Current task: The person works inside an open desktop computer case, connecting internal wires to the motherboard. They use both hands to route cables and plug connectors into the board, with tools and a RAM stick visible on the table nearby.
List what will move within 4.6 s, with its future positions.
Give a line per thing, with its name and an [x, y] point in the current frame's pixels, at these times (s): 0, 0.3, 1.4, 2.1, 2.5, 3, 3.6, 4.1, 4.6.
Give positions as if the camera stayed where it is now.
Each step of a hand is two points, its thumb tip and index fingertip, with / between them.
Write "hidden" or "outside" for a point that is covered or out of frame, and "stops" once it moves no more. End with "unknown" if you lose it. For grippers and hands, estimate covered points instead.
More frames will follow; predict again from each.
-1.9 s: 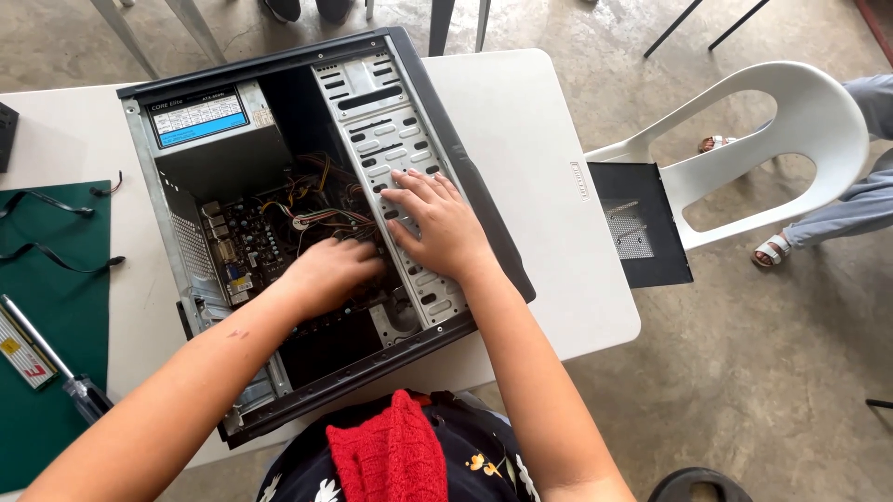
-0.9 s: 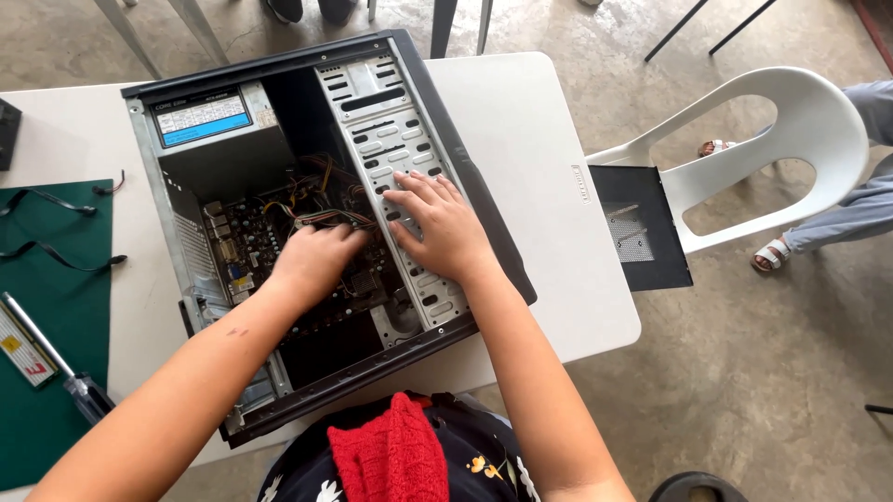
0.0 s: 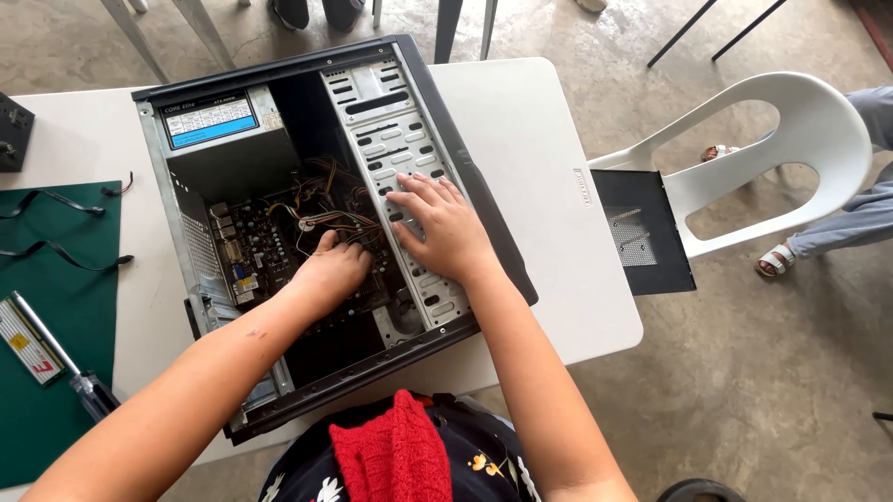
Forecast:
left hand: [355, 263]/[360, 262] [362, 272]/[359, 268] [364, 298]/[355, 288] [359, 298]/[353, 287] [357, 299]/[355, 292] [357, 293]/[357, 291] [366, 295]/[366, 291] [363, 296]/[364, 292] [363, 289]/[359, 280]

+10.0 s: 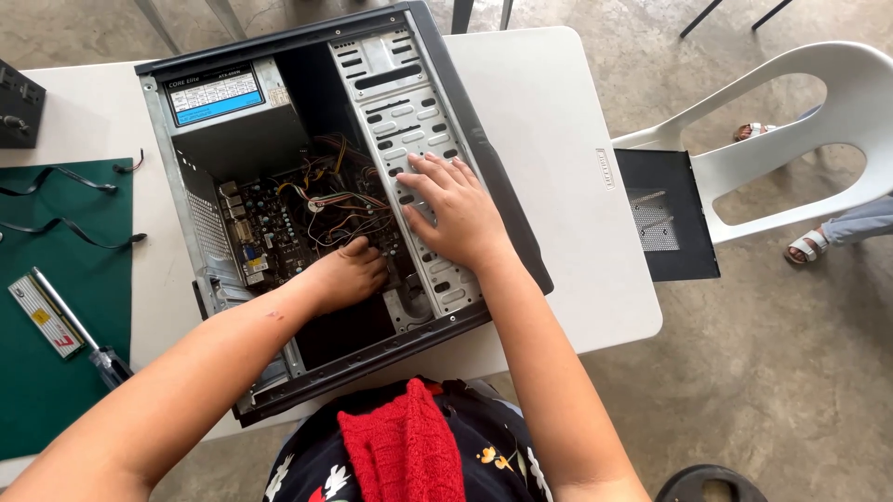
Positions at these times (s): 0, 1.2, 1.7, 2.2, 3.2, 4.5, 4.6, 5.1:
left hand: [381, 278]/[377, 275] [360, 216]/[356, 221] [367, 213]/[362, 221] [363, 214]/[361, 206] [375, 226]/[369, 221] [372, 280]/[366, 278] stops
right hand: [402, 212]/[399, 178] [369, 229]/[370, 218] [374, 223]/[374, 210] [377, 219]/[378, 217] [375, 226]/[379, 222] [396, 207]/[379, 197] stops

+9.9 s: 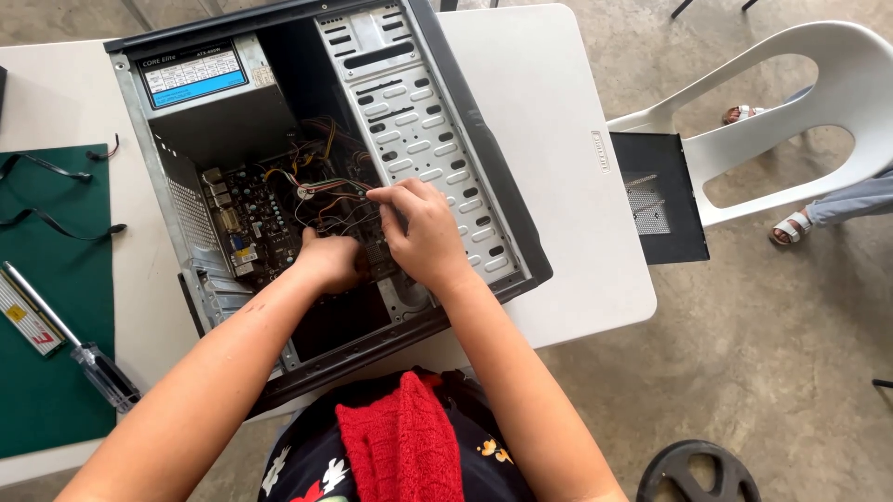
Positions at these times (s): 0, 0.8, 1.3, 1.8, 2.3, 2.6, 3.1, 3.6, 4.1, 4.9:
left hand: [368, 273]/[360, 277] [355, 262]/[361, 265] [361, 263]/[355, 270] [364, 268]/[355, 271] [366, 269]/[355, 270] [366, 272]/[356, 270] [364, 269]/[356, 272] [359, 271]/[357, 265] [351, 268]/[355, 265] [356, 272]/[352, 270]

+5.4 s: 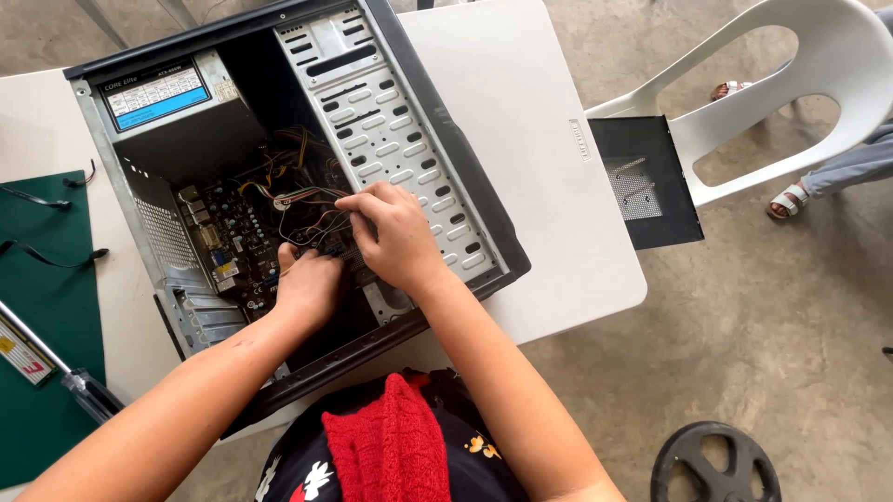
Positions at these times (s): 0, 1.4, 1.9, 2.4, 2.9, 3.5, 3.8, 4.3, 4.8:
left hand: [345, 280]/[335, 277] [352, 282]/[347, 276] [310, 262]/[310, 261] [330, 260]/[332, 262] [331, 269]/[332, 268] [333, 270]/[329, 260] [334, 269]/[330, 266] [335, 271]/[329, 269] [344, 279]/[340, 280]

